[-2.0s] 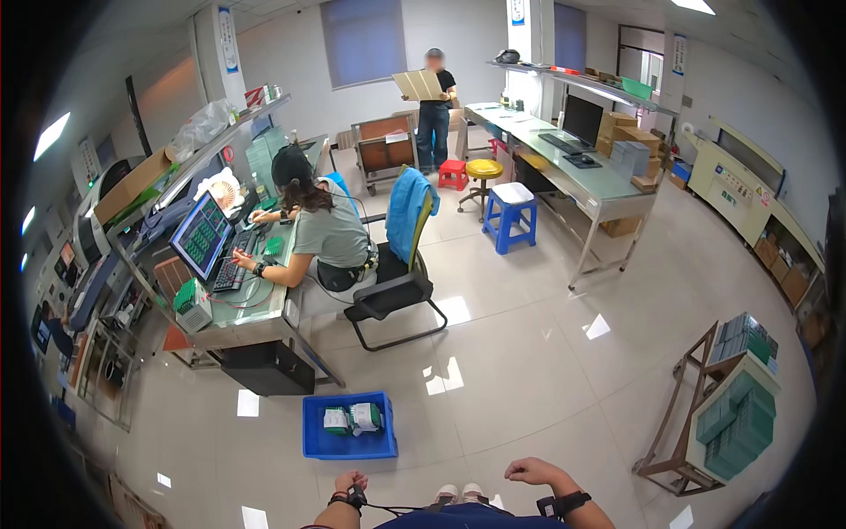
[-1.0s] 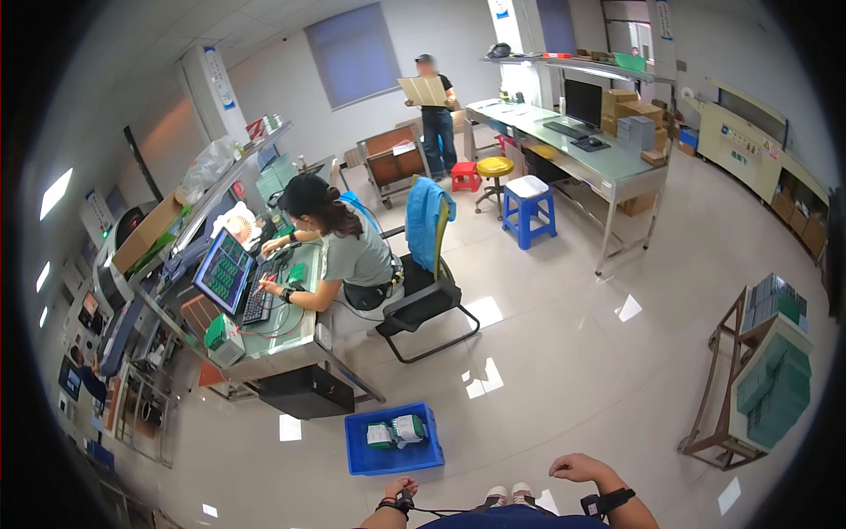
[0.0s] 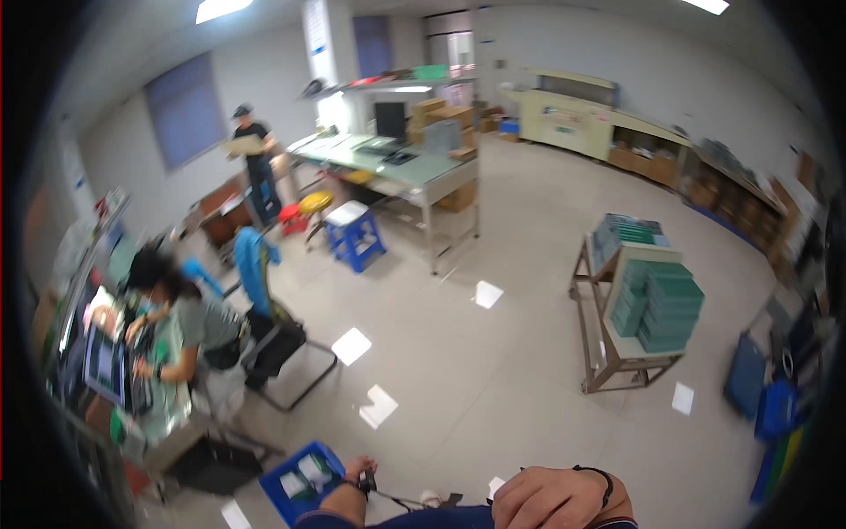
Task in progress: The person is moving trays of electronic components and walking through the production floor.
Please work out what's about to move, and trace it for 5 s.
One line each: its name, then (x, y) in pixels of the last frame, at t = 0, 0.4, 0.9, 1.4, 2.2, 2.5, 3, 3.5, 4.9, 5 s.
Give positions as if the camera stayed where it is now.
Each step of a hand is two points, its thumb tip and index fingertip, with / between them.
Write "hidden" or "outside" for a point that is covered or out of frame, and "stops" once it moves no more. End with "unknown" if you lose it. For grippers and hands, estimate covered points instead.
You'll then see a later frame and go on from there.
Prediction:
left hand: (362, 462)/(365, 461) (378, 494)/(379, 489) (241, 480)/(234, 473) (320, 500)/(323, 495) outside/(533, 526) outside outside outside (438, 372)/(440, 376) (495, 366)/(496, 366)
right hand: outside (657, 499)/(646, 509) (631, 528)/outside outside (608, 528)/outside (632, 514)/(604, 523) (686, 479)/(671, 492) (708, 481)/outside (695, 317)/(692, 320) (708, 312)/(705, 315)

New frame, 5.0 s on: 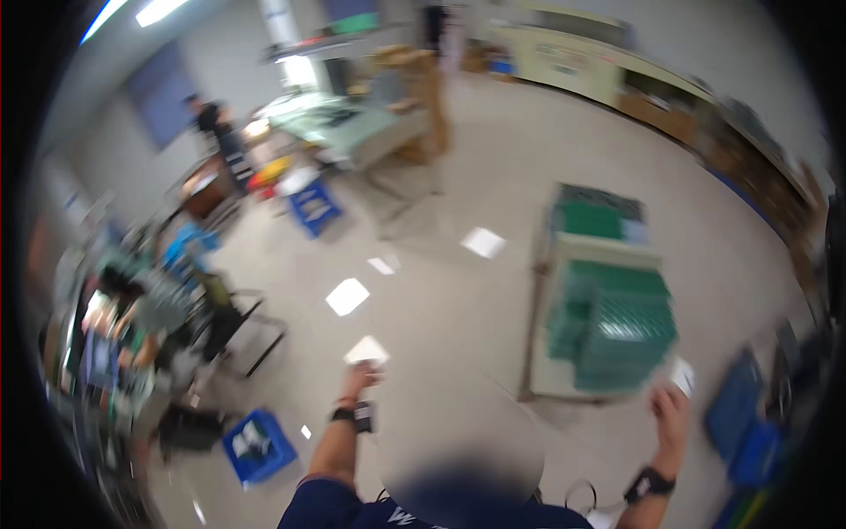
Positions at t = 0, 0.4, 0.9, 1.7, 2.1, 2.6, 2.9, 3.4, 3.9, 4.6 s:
left hand: (369, 368)/(373, 367) (307, 362)/(273, 355) (433, 436)/(428, 433) (469, 474)/(468, 474) (456, 509)/(452, 509) (465, 516)/(466, 517) (509, 525)/(509, 526) outside outside outside
right hand: (659, 393)/(654, 394) (701, 321)/(697, 324) (703, 301)/(698, 303) (701, 299)/(698, 303) (698, 302)/(694, 306) (675, 279)/(672, 281) (642, 268)/(639, 256) (631, 267)/(631, 254) (634, 265)/(636, 254) (640, 266)/(644, 256)

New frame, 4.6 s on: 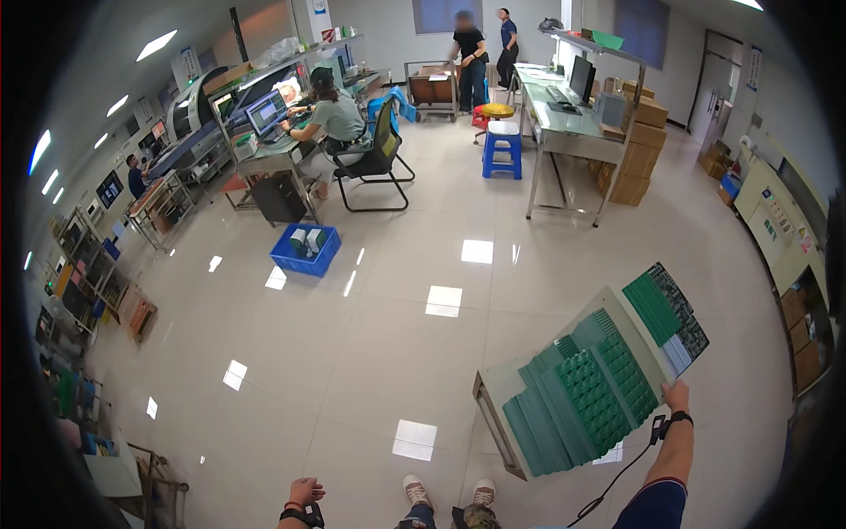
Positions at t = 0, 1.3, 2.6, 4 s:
left hand: (312, 480)/(314, 481) outside (447, 505)/(445, 499) outside
right hand: (663, 386)/(674, 384) (659, 375)/(669, 371) (617, 412)/(633, 402) (579, 512)/(594, 497)

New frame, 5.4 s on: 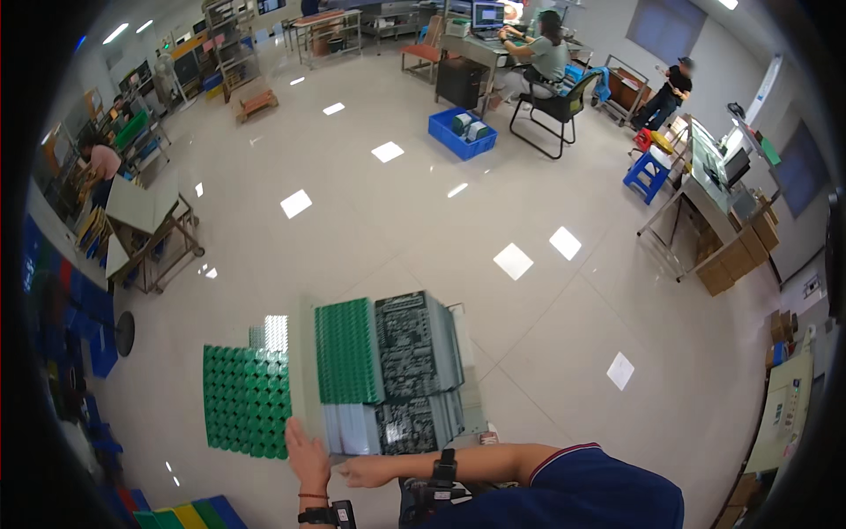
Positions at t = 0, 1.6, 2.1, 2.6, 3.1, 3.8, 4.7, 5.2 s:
wheeled cart loaded with green circuit boards: (341, 381) (312, 372) (312, 372) (312, 372) (312, 372) hidden hidden hidden
left hand: (317, 442)/(293, 422) (303, 478)/(295, 480) (381, 468)/(383, 471) (416, 396)/(409, 397) (392, 318)/(390, 322) (390, 242)/(385, 247) (370, 210)/(369, 213) (372, 138)/(371, 144)
right hand: (355, 481)/(345, 473) (575, 336)/(564, 335) (603, 297)/(593, 297) (606, 286)/(602, 288) (573, 236)/(569, 239) (553, 177)/(551, 181) (529, 64)/(527, 63) (520, 7)/(519, 4)

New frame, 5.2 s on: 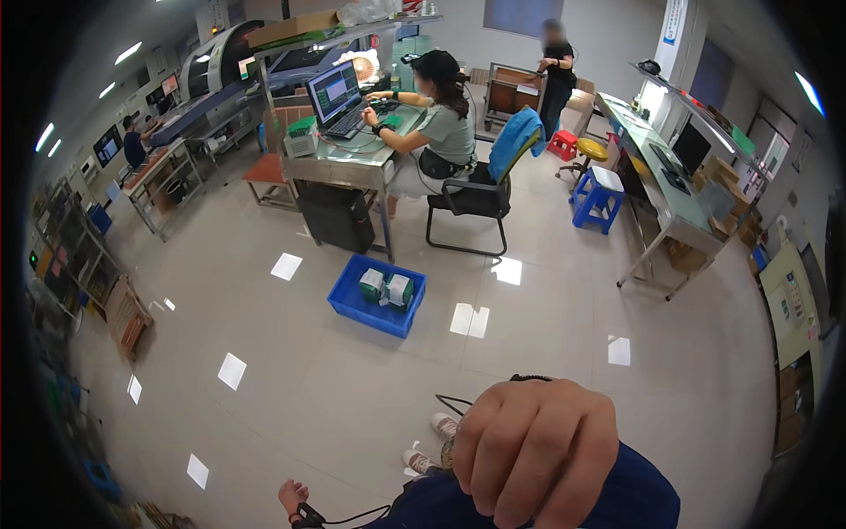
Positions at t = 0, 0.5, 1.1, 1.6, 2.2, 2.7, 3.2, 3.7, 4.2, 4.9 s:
left hand: (287, 481)/(292, 483) (327, 519)/(332, 516) (320, 483)/(323, 485) (328, 489)/(331, 488) (322, 465)/(320, 462) (320, 461)/(325, 464) (297, 383)/(291, 373) (412, 377)/(395, 343) (340, 464)/(332, 461) (326, 494)/(331, 496)
right hand: outside (558, 446)/(555, 461) (519, 347)/(521, 351) (472, 290)/(476, 296) (538, 268)/(537, 265) (543, 254)/(542, 252) (414, 305)/(405, 308) (404, 321)/(372, 344) (464, 291)/(451, 299) (429, 305)/(420, 311)

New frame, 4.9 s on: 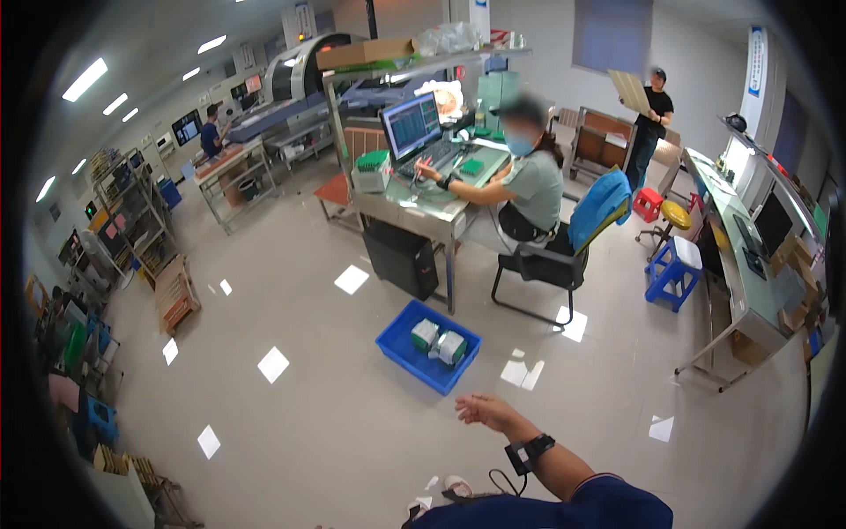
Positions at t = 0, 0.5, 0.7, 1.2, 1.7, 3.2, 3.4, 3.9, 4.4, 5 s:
left hand: (318, 522)/(322, 523) (317, 508)/(324, 511) (318, 507)/(323, 507) (321, 504)/(331, 507) (317, 509)/(326, 514) (316, 511)/(326, 514) (314, 510)/(321, 508) (317, 525)/(324, 525) (231, 526)/(240, 525) outside
right hand: (468, 398)/(457, 400) (484, 393)/(474, 396) (490, 391)/(480, 394) (490, 396)/(483, 397) (488, 411)/(483, 413) (477, 441)/(473, 443) (469, 448)/(466, 449) (468, 448)/(464, 450) (469, 443)/(466, 444) (455, 424)/(452, 425)

